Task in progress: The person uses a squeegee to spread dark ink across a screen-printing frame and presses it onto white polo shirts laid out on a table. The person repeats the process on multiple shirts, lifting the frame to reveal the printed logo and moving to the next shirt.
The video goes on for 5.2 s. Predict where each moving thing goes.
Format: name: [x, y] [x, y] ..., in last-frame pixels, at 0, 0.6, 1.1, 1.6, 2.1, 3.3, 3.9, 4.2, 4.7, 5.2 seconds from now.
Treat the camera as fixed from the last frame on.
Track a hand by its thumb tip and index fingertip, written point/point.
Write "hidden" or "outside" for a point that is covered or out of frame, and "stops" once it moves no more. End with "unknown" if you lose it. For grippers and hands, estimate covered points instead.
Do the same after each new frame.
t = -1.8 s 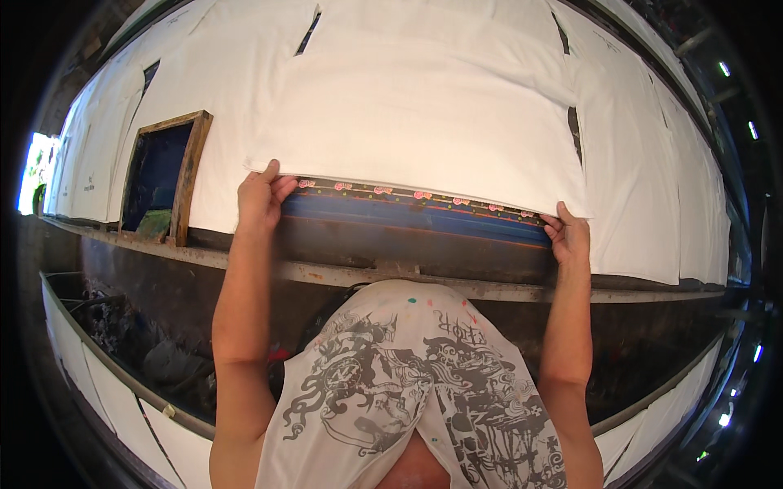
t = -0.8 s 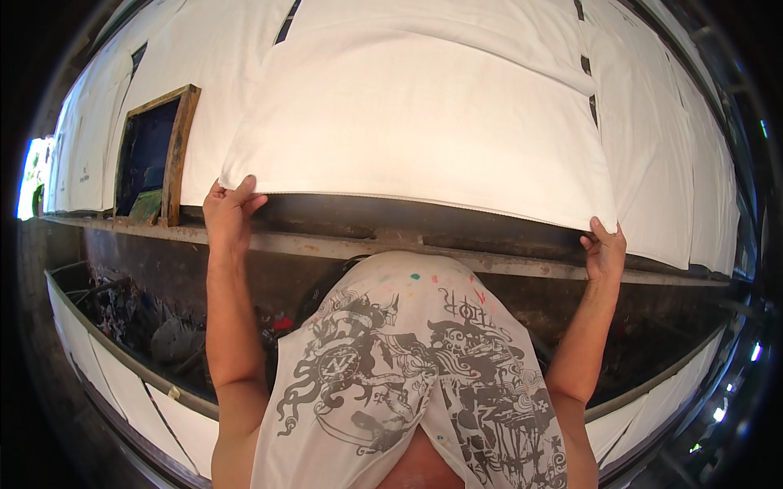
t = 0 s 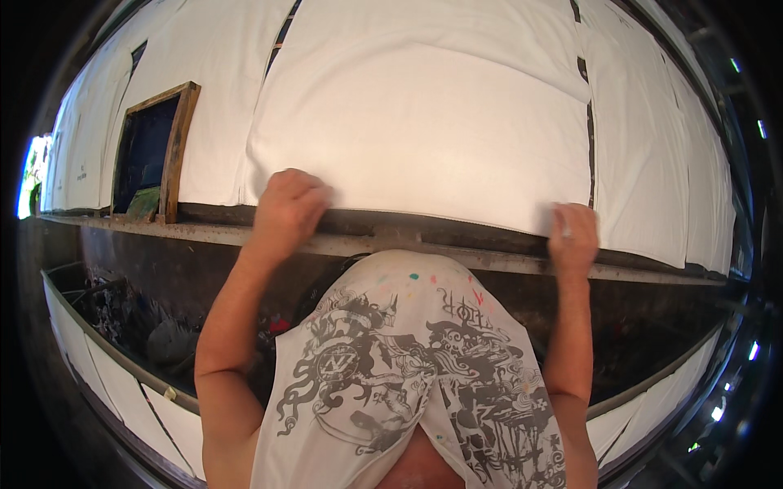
white fabric piece: [418, 106] [424, 107] [424, 106] [426, 111] [430, 108] [434, 110] [470, 101] [169, 74] stops
wooden screen-printing frame: [153, 155] [153, 155] [153, 155] [153, 155] [153, 155] [153, 155] [153, 155] [153, 155] [153, 155] [175, 156]
left hand: [321, 206]/[326, 193] [359, 219]/[364, 207] [368, 222]/[378, 207] [372, 230]/[372, 221] [371, 228]/[380, 217] [413, 188]/[413, 136] [504, 213]/[508, 159] [529, 233]/[540, 186] [400, 182]/[400, 175] [123, 180]/[118, 175]
right hand: [558, 212]/[559, 204] [473, 226]/[476, 224] [476, 227]/[479, 226] [476, 236]/[477, 230] [477, 238]/[478, 231] [528, 253]/[526, 244] [532, 288]/[532, 279] [532, 292]/[530, 284] [497, 239]/[496, 235] [244, 236]/[233, 212]

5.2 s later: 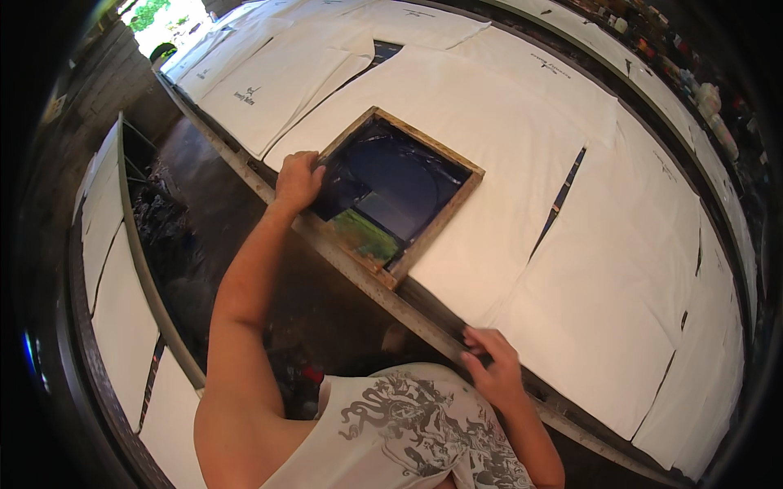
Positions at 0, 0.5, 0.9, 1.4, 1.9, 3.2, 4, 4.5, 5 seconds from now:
wooden screen-printing frame: [385, 196] [383, 199] [384, 173] [417, 177] [442, 196] [434, 198] [431, 197] [459, 205] [437, 206]
green squeegee: [363, 237] [364, 242] [362, 230] [382, 252] [388, 273] [395, 278] [397, 280] [404, 286] [402, 278]
left hand: [322, 166]/[318, 154] [320, 170]/[322, 155] [300, 138]/[306, 117] [301, 160]/[311, 124] [311, 173]/[323, 129] [311, 171]/[328, 137] [310, 173]/[328, 137] [320, 177]/[335, 135] [315, 172]/[335, 131]
right hand: [467, 355]/[472, 331] [408, 282]/[425, 262] [410, 271]/[428, 254] [467, 304]/[500, 279] [498, 348]/[521, 324] [496, 328]/[512, 315] [501, 326]/[514, 315] [528, 350]/[537, 334] [519, 333]/[529, 323]

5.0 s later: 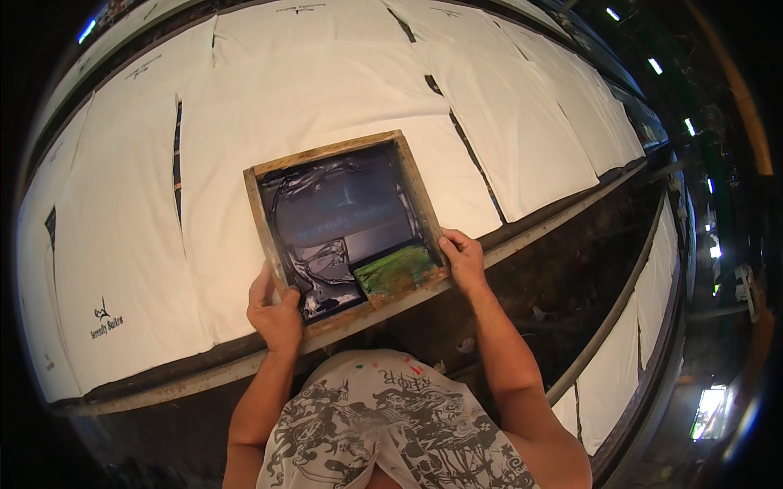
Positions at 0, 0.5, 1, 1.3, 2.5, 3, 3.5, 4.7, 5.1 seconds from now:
wooden screen-printing frame: [346, 232] [340, 231] [340, 231] [342, 230] [326, 212] [327, 219] [346, 228] stops
green squeegee: [394, 274] [378, 271] [372, 274] [378, 273] [380, 264] [387, 265] [384, 268] [334, 233] [334, 223]
left hand: [293, 288]/[270, 261] [276, 289]/[255, 258] [271, 292]/[250, 262] [277, 289]/[255, 259] [239, 222]/[256, 162] [241, 221]/[266, 160] [249, 224]/[280, 164] [258, 227]/[285, 170] [262, 226]/[289, 169]
right hand: [438, 239]/[436, 231] [423, 236]/[420, 231] [419, 239]/[417, 233] [425, 238]/[423, 229] [386, 294]/[372, 280] [391, 295]/[376, 280] [404, 273]/[382, 264] [356, 242]/[332, 229] [361, 224]/[333, 214]

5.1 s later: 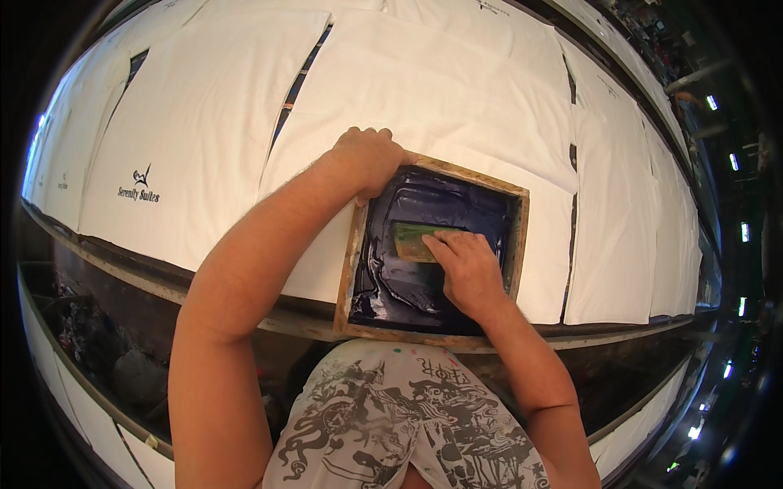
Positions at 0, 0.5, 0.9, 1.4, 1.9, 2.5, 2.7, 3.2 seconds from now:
green squeegee: [428, 242] [430, 194] [438, 243] [452, 300] [422, 200] [423, 250] [451, 198] [436, 274]
right hand: [451, 258]/[432, 234] [455, 210]/[434, 192] [462, 252]/[443, 243] [466, 314]/[454, 296] [444, 220]/[425, 202] [448, 259]/[432, 245] [470, 215]/[455, 198] [466, 281]/[444, 264]

